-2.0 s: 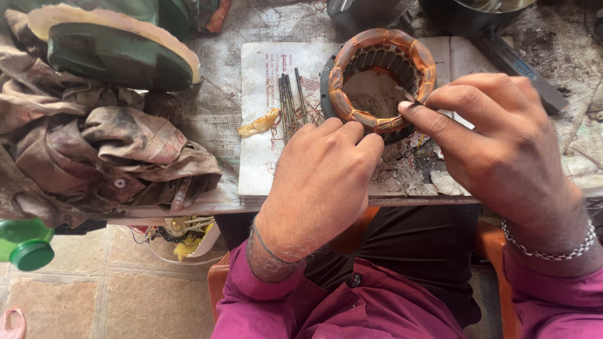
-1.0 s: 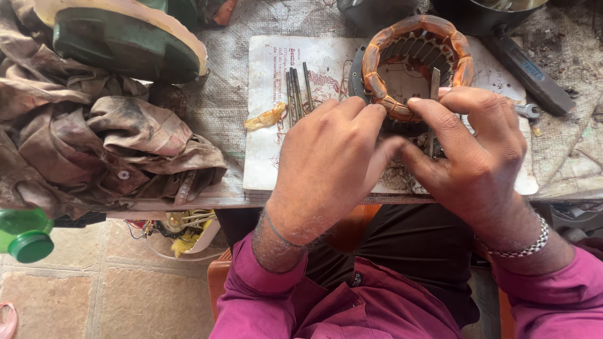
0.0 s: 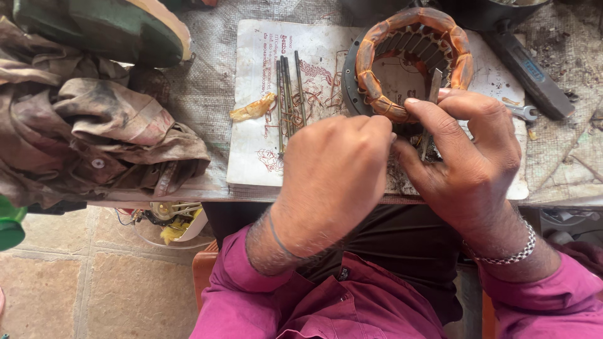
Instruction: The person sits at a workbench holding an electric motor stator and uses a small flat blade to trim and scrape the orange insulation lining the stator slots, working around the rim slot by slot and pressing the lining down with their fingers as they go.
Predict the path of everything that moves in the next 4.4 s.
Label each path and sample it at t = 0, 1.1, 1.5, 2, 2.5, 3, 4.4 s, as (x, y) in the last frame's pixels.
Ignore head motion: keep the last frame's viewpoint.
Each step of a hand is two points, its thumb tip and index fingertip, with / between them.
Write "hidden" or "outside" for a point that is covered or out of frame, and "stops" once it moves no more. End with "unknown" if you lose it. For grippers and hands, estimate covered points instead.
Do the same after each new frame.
small flat metal blade: (433, 92) (438, 77) (437, 78) (436, 79) (431, 80) (433, 82) (395, 119)
left hand: (376, 144)/(375, 142) (390, 159)/(391, 135) (378, 109)/(371, 103) (368, 95)/(350, 74) (361, 107)/(346, 85) (356, 104)/(353, 89) (362, 139)/(356, 137)
right hand: (400, 144)/(414, 102) (413, 131)/(424, 92) (396, 140)/(422, 92) (390, 140)/(419, 94) (391, 140)/(419, 96) (392, 140)/(419, 97) (417, 137)/(410, 126)

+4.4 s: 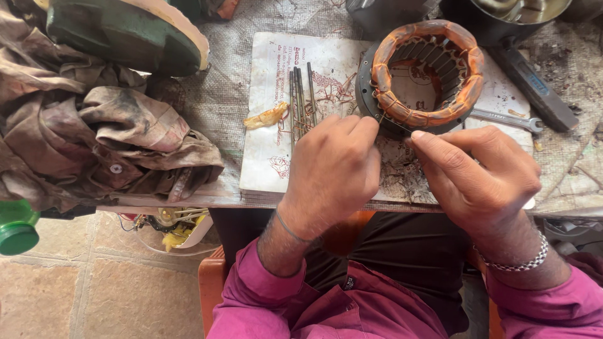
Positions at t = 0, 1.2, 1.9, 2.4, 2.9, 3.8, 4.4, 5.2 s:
left hand: (371, 148)/(365, 146) (385, 147)/(366, 151) stops
right hand: (424, 146)/(419, 135) (419, 151)/(404, 129) (419, 150)/(404, 123) (422, 156)/(404, 127) stops

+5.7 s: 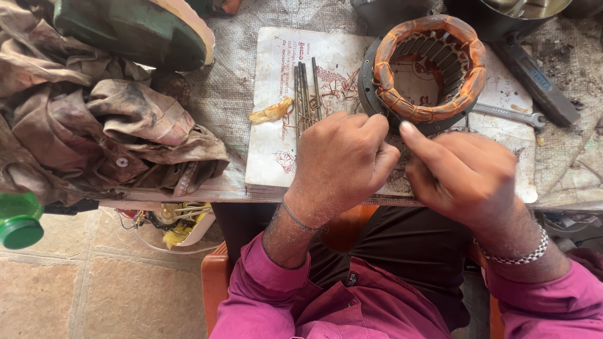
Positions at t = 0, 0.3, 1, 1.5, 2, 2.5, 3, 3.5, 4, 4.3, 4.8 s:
motor stator with copper windings: (424, 73) (424, 72) (424, 73) (424, 73) (424, 73) (426, 72) (425, 72) (424, 73) (423, 73) (423, 73) (401, 76)
small flat metal blade: hidden hidden hidden (417, 110) (416, 112) (433, 93) (439, 86) (424, 98) (434, 110) (431, 110) (428, 132)
left hand: (391, 142)/(369, 147) (390, 143)/(370, 146) (381, 133)/(366, 136) (350, 116)/(357, 67) (317, 101)/(308, 75) (383, 123)/(364, 68) (386, 134)/(360, 69) (385, 141)/(372, 90) (403, 153)/(390, 111) (388, 141)/(400, 74) (404, 146)/(389, 103)
right hand: (421, 150)/(405, 126) (421, 150)/(405, 126) (436, 145)/(424, 127) (443, 138)/(435, 120) (442, 139)/(434, 121) (436, 136)/(429, 106) (440, 133)/(439, 97) (451, 127)/(443, 101) (439, 139)/(443, 97) (436, 137)/(442, 101) (457, 117)/(465, 115)

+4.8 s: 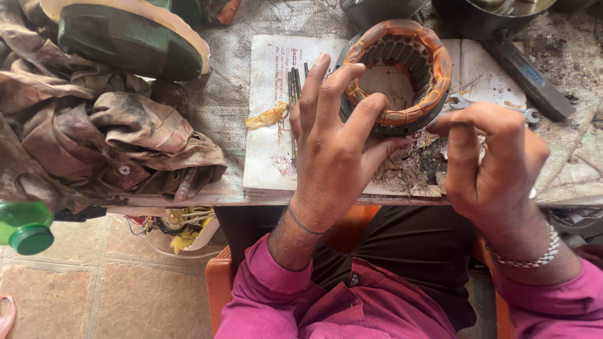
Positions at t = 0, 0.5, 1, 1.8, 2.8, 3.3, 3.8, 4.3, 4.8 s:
small flat metal blade: (422, 131) (416, 130) (417, 131) (410, 124) (402, 130) (403, 127) (405, 125) (411, 121) (406, 122)
left hand: (401, 146)/(383, 104) (385, 131)/(391, 114) (377, 129)/(399, 100) (391, 142)/(395, 97) (391, 140)/(365, 74) (398, 148)/(369, 75) (381, 125)/(388, 100) (372, 130)/(392, 104) (379, 127)/(395, 102)
right hand: (449, 115)/(457, 113) (429, 138)/(433, 124) (429, 143)/(431, 126) (423, 134)/(429, 127) (414, 141)/(418, 126) (416, 137)/(416, 124) (422, 137)/(420, 123) (426, 130)/(427, 114) (415, 137)/(424, 117)

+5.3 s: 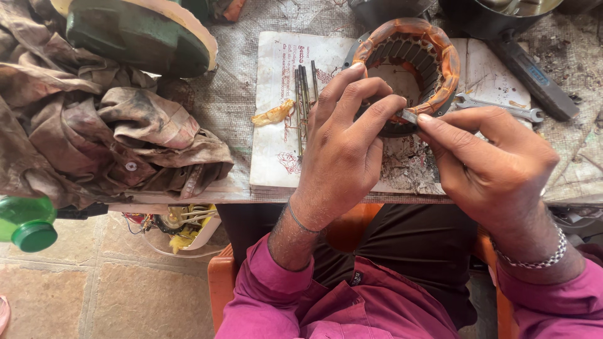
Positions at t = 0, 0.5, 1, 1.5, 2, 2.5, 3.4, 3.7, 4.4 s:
small flat metal blade: (411, 117) (414, 116) (410, 116) (408, 116) (408, 116) (425, 118) (411, 111) (411, 110) (403, 113)
left hand: (369, 137)/(399, 102) (382, 129)/(398, 98) (380, 130)/(390, 106) (380, 130)/(391, 105) (384, 134)/(391, 100) (383, 127)/(396, 105) (389, 133)/(399, 111) (390, 133)/(402, 112) (393, 122)/(390, 107)
right hand: (433, 131)/(426, 115) (425, 126)/(429, 110) (422, 125)/(428, 110) (420, 126)/(428, 111) (424, 126)/(429, 112) (437, 123)/(445, 118) (429, 119)/(431, 113) (422, 117)/(433, 112) (413, 127)/(421, 116)

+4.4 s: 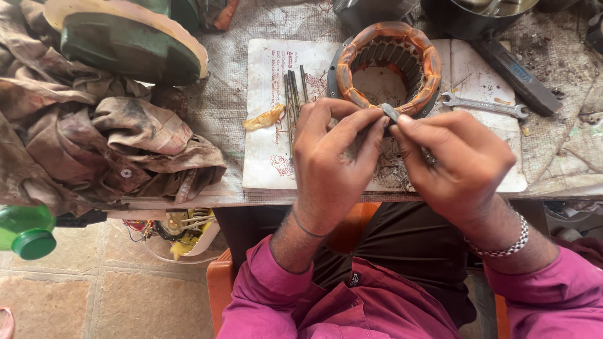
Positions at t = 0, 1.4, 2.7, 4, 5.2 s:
motor stator with copper windings: (385, 75) (386, 75) (384, 76) (383, 76) (400, 74)
small flat metal blade: (391, 113) (392, 115) (386, 79) (394, 74) (412, 61)
left hand: (382, 122)/(378, 108) (383, 126)/(381, 115) (378, 125)/(377, 109) (376, 128)/(369, 108) (390, 137)/(386, 131)
right hand: (401, 126)/(408, 116) (406, 127)/(404, 110) (407, 117)/(390, 98) (422, 113)/(408, 94) (416, 139)/(409, 79)

